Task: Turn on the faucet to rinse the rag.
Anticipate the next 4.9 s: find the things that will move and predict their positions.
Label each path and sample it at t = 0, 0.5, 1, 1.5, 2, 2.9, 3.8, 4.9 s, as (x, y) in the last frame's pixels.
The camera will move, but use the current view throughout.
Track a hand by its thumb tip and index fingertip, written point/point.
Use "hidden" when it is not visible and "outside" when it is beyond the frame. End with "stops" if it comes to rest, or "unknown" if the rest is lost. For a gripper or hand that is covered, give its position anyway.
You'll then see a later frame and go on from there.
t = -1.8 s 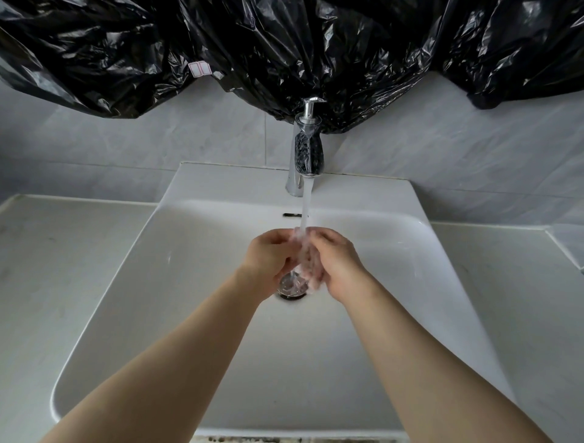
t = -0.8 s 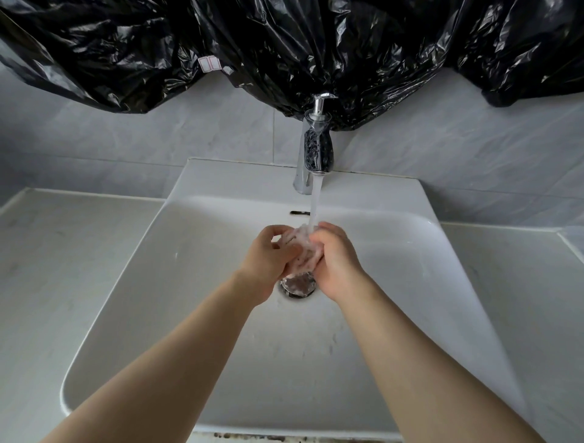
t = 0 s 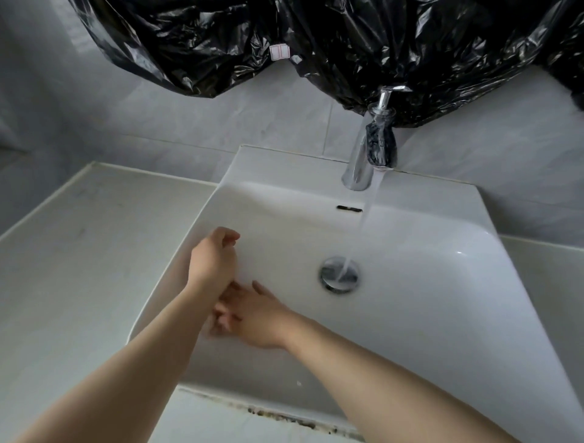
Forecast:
pink dotted rag: (222, 322) (369, 379) (404, 369) (441, 360) (336, 276) (352, 261) (346, 280) (360, 232)
left hand: (219, 245)/(233, 231) (312, 270)/(325, 267) (326, 271)/(339, 263) (333, 273)/(347, 263) (340, 249)/(345, 251) (357, 230)/(354, 240) (344, 220)/(357, 226) (352, 205)/(364, 214)
right hand: (227, 313)/(212, 304) (381, 364)/(358, 360) (418, 326)/(408, 316) (437, 343)/(437, 343) (344, 266)/(341, 253) (352, 219)/(358, 229) (358, 214)/(347, 228) (366, 213)/(375, 220)

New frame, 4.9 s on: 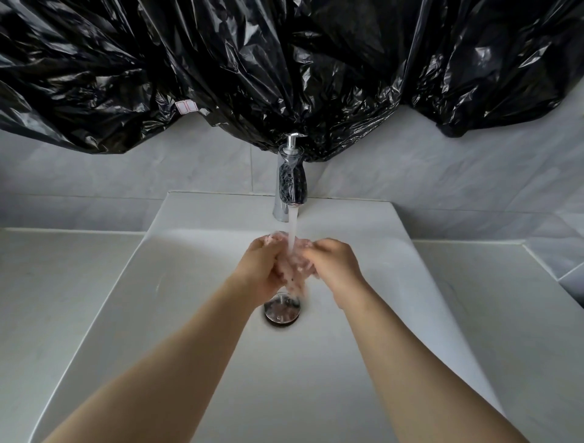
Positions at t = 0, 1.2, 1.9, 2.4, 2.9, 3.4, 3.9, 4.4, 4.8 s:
pink dotted rag: (292, 263) (284, 273) (287, 292) (288, 304) hidden hidden hidden hidden (285, 281)
left hand: (281, 239)/(295, 245) (270, 262)/(288, 270) (282, 284)/(288, 296) (296, 292)/(290, 293) (273, 334)/(272, 314) (259, 287)/(267, 292) (264, 317)/(259, 310) (270, 297)/(276, 294) (276, 280)/(272, 262)
right hand: (294, 245)/(304, 250) (294, 269)/(284, 264) (271, 270)/(276, 290) (297, 276)/(286, 297) (293, 309)/(255, 279) (281, 304)/(282, 311) (275, 312)/(272, 284) (279, 309)/(287, 313) (286, 273)/(276, 271)

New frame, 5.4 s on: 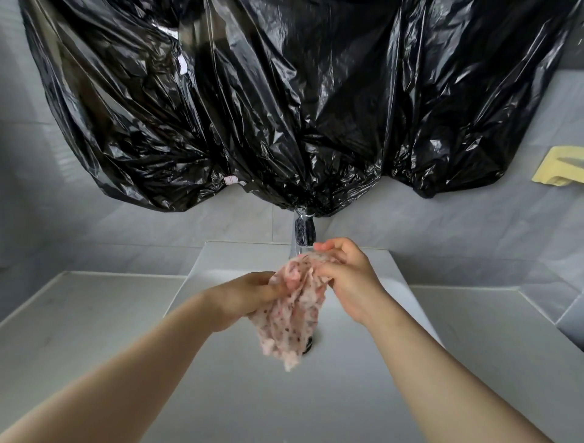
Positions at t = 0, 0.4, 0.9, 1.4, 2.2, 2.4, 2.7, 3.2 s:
pink dotted rag: (292, 306) (285, 284) (284, 284) (294, 267) (359, 297) (379, 297) (361, 262) (353, 261)
left hand: (298, 284)/(301, 284) (274, 269)/(276, 261) (278, 266)/(273, 253) (262, 246)/(273, 249) (332, 281)/(333, 278) (361, 276)/(350, 266) (345, 258)/(347, 244) (340, 255)/(339, 242)
right hand: (315, 262)/(322, 250) (312, 260)/(315, 264) (304, 277)/(310, 240) (331, 264)/(318, 243) (380, 283)/(378, 280) (389, 270)/(389, 266) (377, 260)/(373, 238) (366, 259)/(364, 248)

